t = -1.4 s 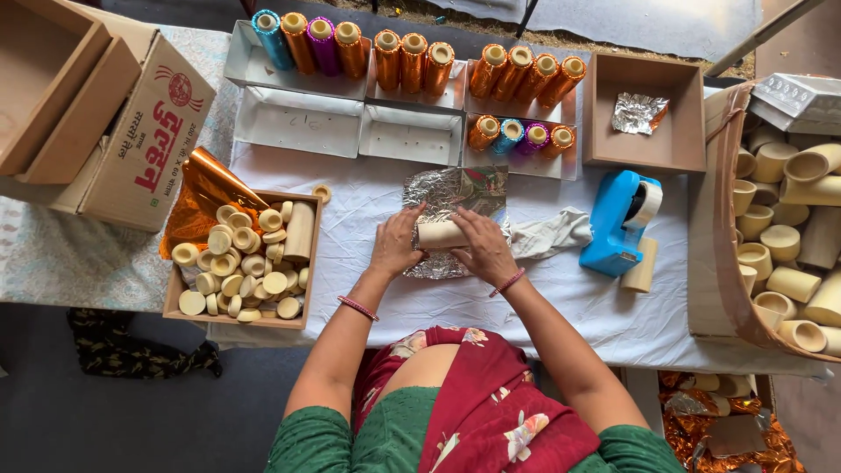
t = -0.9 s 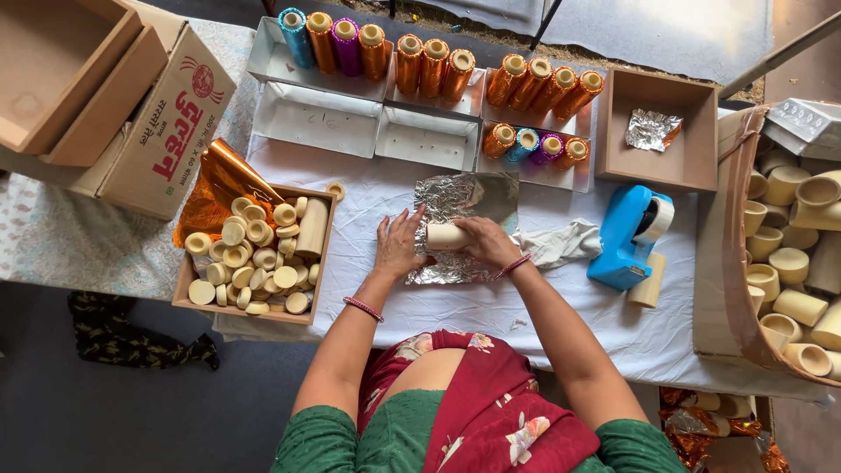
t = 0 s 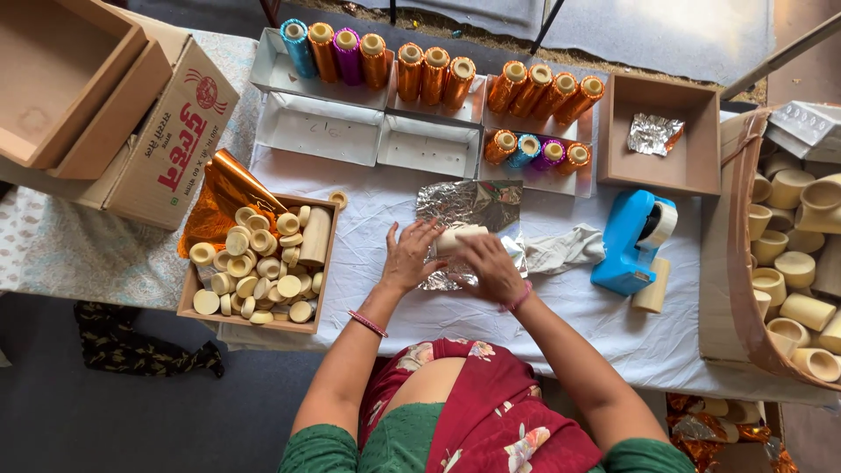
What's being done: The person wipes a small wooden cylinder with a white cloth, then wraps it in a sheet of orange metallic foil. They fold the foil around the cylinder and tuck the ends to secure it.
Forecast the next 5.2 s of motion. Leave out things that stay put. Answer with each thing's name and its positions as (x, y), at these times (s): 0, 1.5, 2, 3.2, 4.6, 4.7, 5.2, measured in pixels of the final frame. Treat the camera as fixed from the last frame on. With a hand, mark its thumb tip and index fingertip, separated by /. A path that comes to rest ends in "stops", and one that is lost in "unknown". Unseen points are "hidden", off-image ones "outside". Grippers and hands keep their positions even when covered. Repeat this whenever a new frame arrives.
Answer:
orange metallic foil sheet with silver backing: (469, 221) (469, 225) (469, 234) (470, 244) (469, 245) (469, 247) (478, 233)
left hand: (448, 267)/(443, 225) (453, 233)/(451, 227) (448, 225)/(441, 218) (458, 267)/(456, 244) (456, 264)/(459, 231) (460, 267)/(462, 226) (460, 253)/(460, 234)
right hand: (451, 280)/(455, 251) (462, 254)/(457, 239) (464, 258)/(460, 229) (470, 267)/(470, 245) (470, 262)/(467, 225) (469, 262)/(466, 224) (531, 259)/(536, 240)

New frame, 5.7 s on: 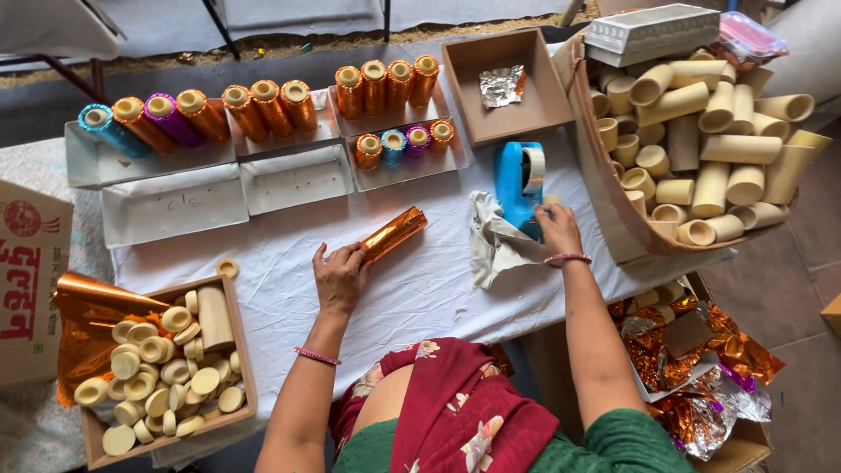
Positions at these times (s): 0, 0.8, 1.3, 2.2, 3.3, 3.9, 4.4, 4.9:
orange metallic foil sheet with silver backing: (386, 238) (386, 239) (386, 240) (376, 242) stops
left hand: (369, 262)/(364, 249) (370, 265)/(364, 251) (372, 264)/(366, 251) (371, 261)/(365, 255) (366, 261)/(362, 254) (365, 264)/(354, 232) stops
right hand: (538, 208)/(544, 207) (535, 229)/(534, 231) (523, 242)/(526, 244) (380, 260)/(381, 247) (401, 296)/(400, 290) (386, 249)/(375, 221) (380, 256)/(379, 251) (375, 252)/(370, 241)

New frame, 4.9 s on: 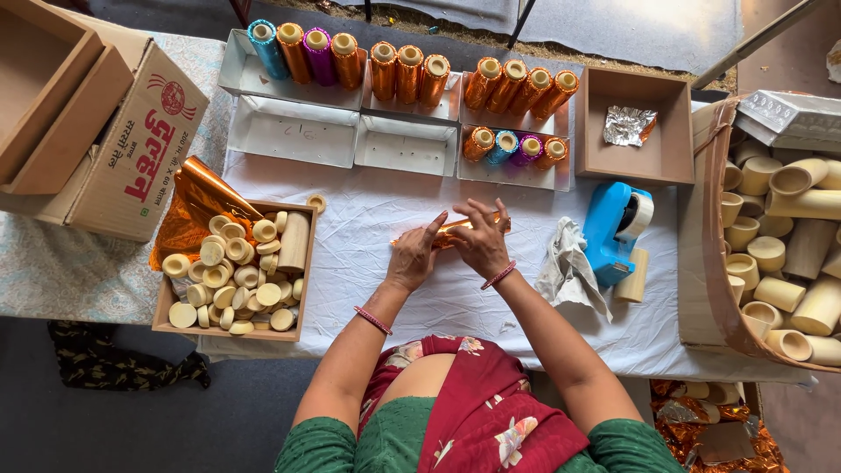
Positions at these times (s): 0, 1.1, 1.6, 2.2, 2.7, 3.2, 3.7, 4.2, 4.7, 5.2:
orange metallic foil sheet with silver backing: (449, 234) (447, 252) stops
left hand: (439, 251)/(443, 212) (457, 248)/(406, 206) (452, 250)/(408, 205) (433, 240)/(403, 197) (437, 233)/(400, 192) (436, 232)/(395, 189) (449, 245)/(398, 192) (437, 232)/(399, 186) (435, 237)/(400, 193) (437, 243)/(423, 209)
right hand: (449, 242)/(449, 230) (455, 246)/(460, 215) (447, 251)/(462, 204) (447, 233)/(455, 211) (453, 229)/(453, 215) (444, 236)/(439, 218) (440, 242)/(442, 229) (441, 239)/(446, 218) (444, 231)/(441, 227) (451, 250)/(448, 243)

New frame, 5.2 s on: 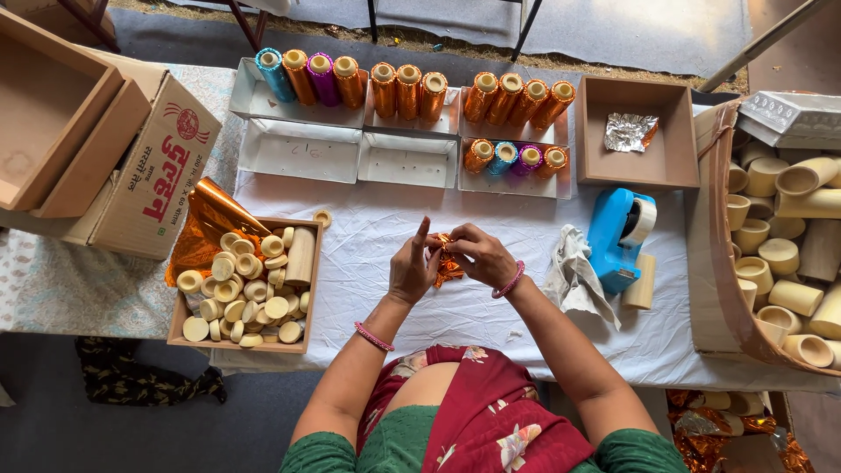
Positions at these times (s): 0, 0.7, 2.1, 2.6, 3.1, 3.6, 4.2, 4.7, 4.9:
left hand: (439, 250)/(422, 217) (440, 255)/(411, 216) (444, 267)/(423, 220) (440, 263)/(429, 225) (444, 265)/(438, 224) (448, 259)/(420, 214) (439, 241)/(436, 239) stops
right hand: (452, 256)/(449, 249) (451, 244)/(444, 226) (445, 249)/(443, 244) (449, 264)/(442, 248) (457, 233)/(437, 222) (456, 243)/(456, 244) (453, 246)/(446, 247) (445, 244)/(445, 235) (448, 243)/(449, 238)

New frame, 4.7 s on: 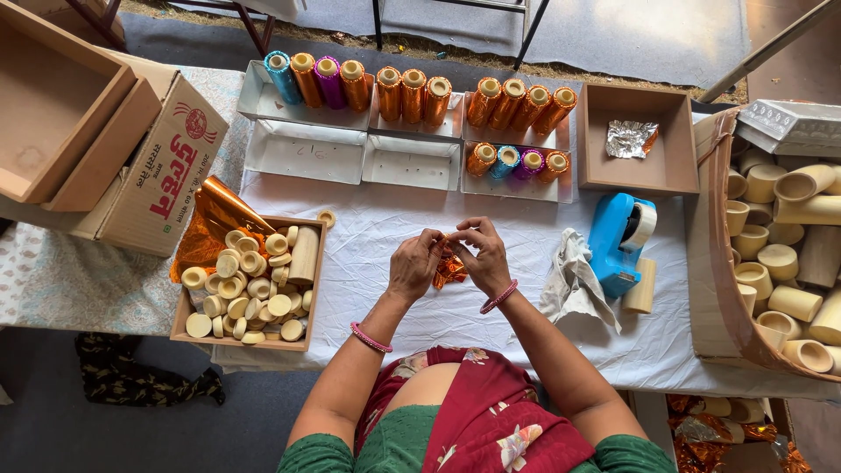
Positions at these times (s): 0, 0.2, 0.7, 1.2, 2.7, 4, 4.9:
right hand: (449, 245)/(448, 237) (451, 245)/(453, 240) (451, 241)/(455, 238) (451, 245)/(457, 230) (461, 234)/(463, 235) (454, 242)/(458, 241) (455, 253)/(473, 209)

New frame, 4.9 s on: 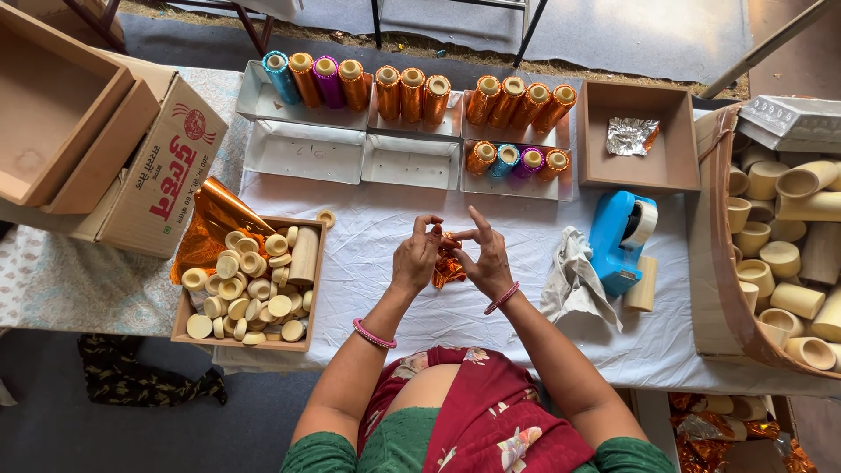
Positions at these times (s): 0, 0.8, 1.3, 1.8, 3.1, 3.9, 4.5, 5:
left hand: (437, 226)/(437, 222) (447, 263)/(441, 234) (445, 260)/(439, 230) (448, 260)/(438, 227) (447, 260)/(444, 224) (446, 265)/(461, 253) (461, 261)/(446, 239) (461, 256)/(447, 227)
right hand: (454, 252)/(472, 208) (448, 239)/(464, 206) (454, 266)/(463, 234) (457, 266)/(470, 252) (457, 261)/(455, 254) (476, 271)/(484, 249) (476, 272)/(481, 254) (471, 273)/(476, 256)

